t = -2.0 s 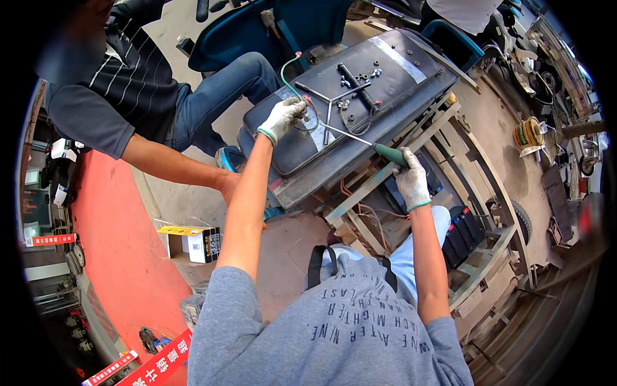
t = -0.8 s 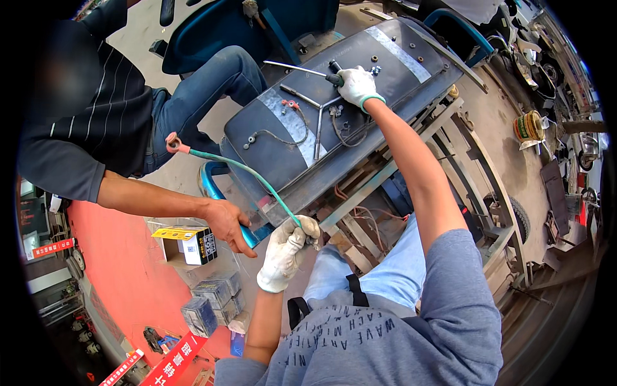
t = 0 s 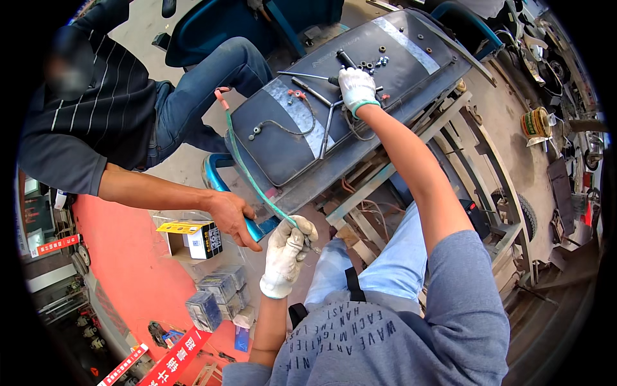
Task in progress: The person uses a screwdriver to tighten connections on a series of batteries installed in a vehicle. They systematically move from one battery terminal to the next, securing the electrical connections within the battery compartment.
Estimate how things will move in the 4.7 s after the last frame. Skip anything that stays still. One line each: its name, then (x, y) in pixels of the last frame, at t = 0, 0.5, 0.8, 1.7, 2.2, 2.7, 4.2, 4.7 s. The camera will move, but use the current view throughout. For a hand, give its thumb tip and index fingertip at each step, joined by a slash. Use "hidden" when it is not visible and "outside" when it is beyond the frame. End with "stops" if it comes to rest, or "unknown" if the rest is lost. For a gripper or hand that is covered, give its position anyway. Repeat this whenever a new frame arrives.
green-handled screwdriver: (328, 79) (317, 75) (318, 77) (459, 184) (470, 229) (470, 236) (476, 218) (473, 199)
green battery cable with ring terminals: (245, 171) (234, 196) (234, 206) (348, 151) (422, 173) (444, 179) (478, 178) (478, 172)
left hand: (299, 226)/(308, 226) (279, 235)/(286, 231) (272, 233)/(281, 226) (389, 195)/(390, 195) (441, 225)/(438, 222) (454, 235)/(450, 235) (471, 218)/(467, 220) (468, 197)/(464, 198)
right hand: (348, 79)/(348, 78) (337, 79)/(338, 77) (335, 81)/(336, 80) (438, 192)/(430, 187) (451, 239)/(448, 241) (451, 245)/(455, 244) (468, 227)/(467, 226) (466, 202)/(463, 203)

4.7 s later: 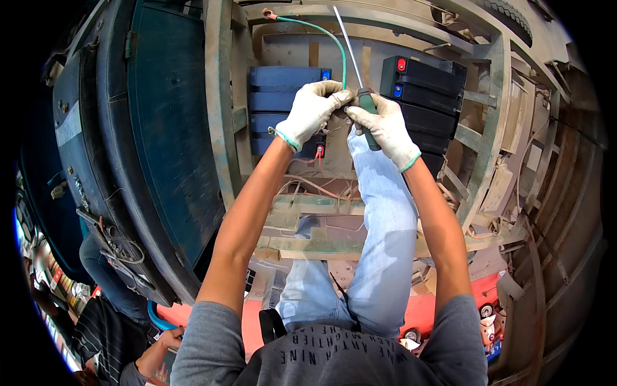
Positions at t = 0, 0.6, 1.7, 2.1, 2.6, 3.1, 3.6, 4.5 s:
green-handled screwdriver: (362, 87) (352, 87) (364, 91) (378, 163) (370, 175) (366, 165) (371, 145) (381, 143)
green battery cable with ring terminals: (330, 35) (343, 41) (315, 44) (285, 56) (274, 61) (273, 51) (280, 56) (277, 57)
left hand: (349, 92)/(349, 95) (349, 91)/(347, 93) (340, 90)/(344, 89) (320, 90)/(324, 87) (318, 100)/(321, 96) (318, 98)/(321, 98) (319, 93)/(321, 94) (327, 83)/(327, 88)
right hand: (349, 109)/(350, 109) (347, 107)/(348, 108) (356, 110)/(360, 107) (393, 191)/(396, 166) (387, 195)/(381, 182) (381, 182)/(376, 179) (391, 160)/(404, 152) (400, 173)/(407, 151)

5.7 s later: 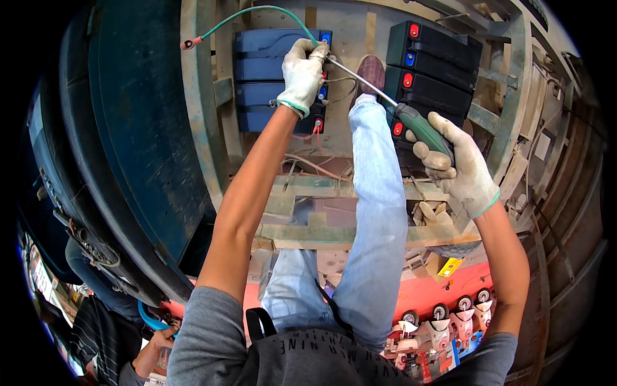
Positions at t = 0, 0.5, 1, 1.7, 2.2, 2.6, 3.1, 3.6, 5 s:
green-handled screwdriver: (395, 104) (405, 104) (405, 99) (404, 76) (380, 56) (366, 37) (362, 33) (344, 38) (414, 22)
green battery cable with ring terminals: (265, 8) (267, 7) (282, 6) outside (349, 5) (362, 4) (361, 3) (353, 5) (345, 16)
left hand: (324, 45)/(324, 48) (325, 46)/(325, 51) (312, 45)/(320, 50) (344, 45)/(342, 48) (350, 50)/(344, 49) (341, 37)/(337, 36) (336, 38)/(332, 35) (336, 38)/(341, 30) (317, 143)/(327, 134)
right hand: (433, 120)/(419, 135) (453, 113)/(429, 136) (456, 105)/(437, 125) (451, 89)/(446, 83) (409, 71)/(418, 51) (385, 37)/(398, 31) (380, 29)/(394, 28) (357, 50)/(364, 20) (356, 18)/(373, 14)

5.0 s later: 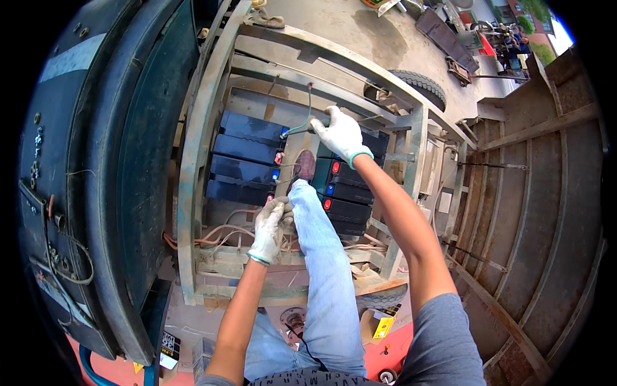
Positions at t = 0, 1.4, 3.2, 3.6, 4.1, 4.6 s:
green-handled screwdriver: (349, 122) (308, 126) (310, 127) (315, 131) (305, 127) (309, 133)
green battery cable with ring terminals: (308, 116) (291, 148) (295, 112) stops
left hand: (279, 205)/(285, 199) (277, 131)/(284, 143) (288, 129)/(290, 126) stops
right hand: (317, 118)/(325, 116) (318, 127)/(314, 114) (319, 127)/(326, 123) (322, 132)/(331, 131) (315, 119)/(318, 126) (318, 131)/(324, 134)

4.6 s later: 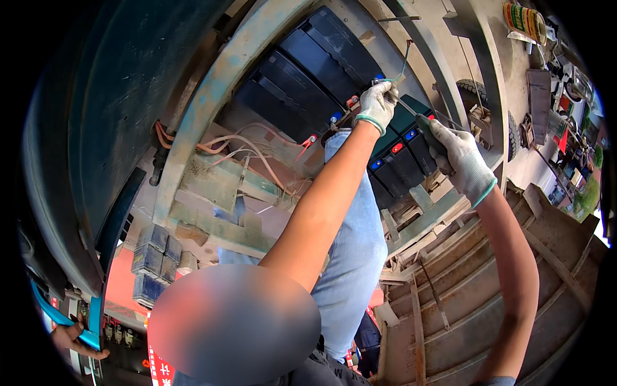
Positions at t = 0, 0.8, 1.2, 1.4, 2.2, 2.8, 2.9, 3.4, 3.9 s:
green-handled screwdriver: (419, 119) (419, 120) (430, 111) (431, 111) (434, 111) (408, 89) (409, 95) (415, 96) hidden
left hand: (386, 84)/(388, 83) (388, 87)/(388, 84) (392, 71)/(386, 65) (468, 130)/(475, 110) (484, 112)/(466, 96) (463, 97)/(449, 76) (465, 104)/(446, 94) (452, 93)/(445, 83) (456, 103)/(449, 108)
right hand: (432, 128)/(433, 135) (426, 126)/(437, 138) (436, 108)/(441, 110) (419, 107)/(434, 97) (424, 69)/(439, 79) (377, 78)/(388, 55) (378, 82)/(384, 64) (391, 65)/(413, 64) (402, 69)/(417, 71)

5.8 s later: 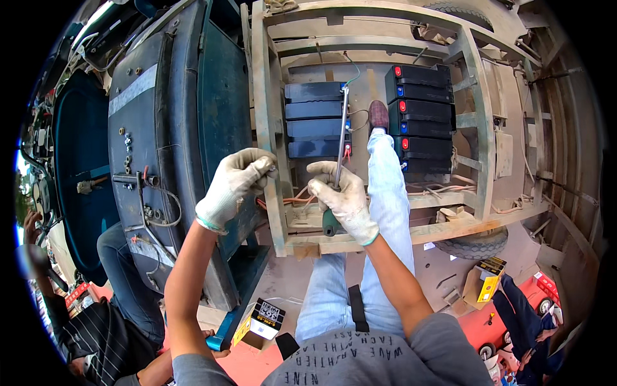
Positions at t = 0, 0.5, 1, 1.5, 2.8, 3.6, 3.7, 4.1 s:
green-handled screwdriver: (337, 174) (351, 120) (404, 94) (405, 98) (413, 101) (404, 81) stops
green battery cable with ring terminals: (358, 73) (358, 73) (353, 82) (354, 82) (373, 78) (362, 83) stops
left hand: (259, 154)/(265, 159) (338, 118)/(339, 131) (345, 66)/(334, 69) (358, 56)/(356, 59) (395, 80)/(394, 79) (396, 89)/(395, 87) (397, 90)/(395, 87) (398, 94)/(398, 91)
right hand: (313, 184)/(312, 172) (340, 129)/(344, 130) (387, 91)/(386, 92) (390, 95)/(388, 96) (399, 94)/(400, 95) (404, 87)/(406, 84) (404, 88)/(406, 86) (404, 91)/(409, 91)

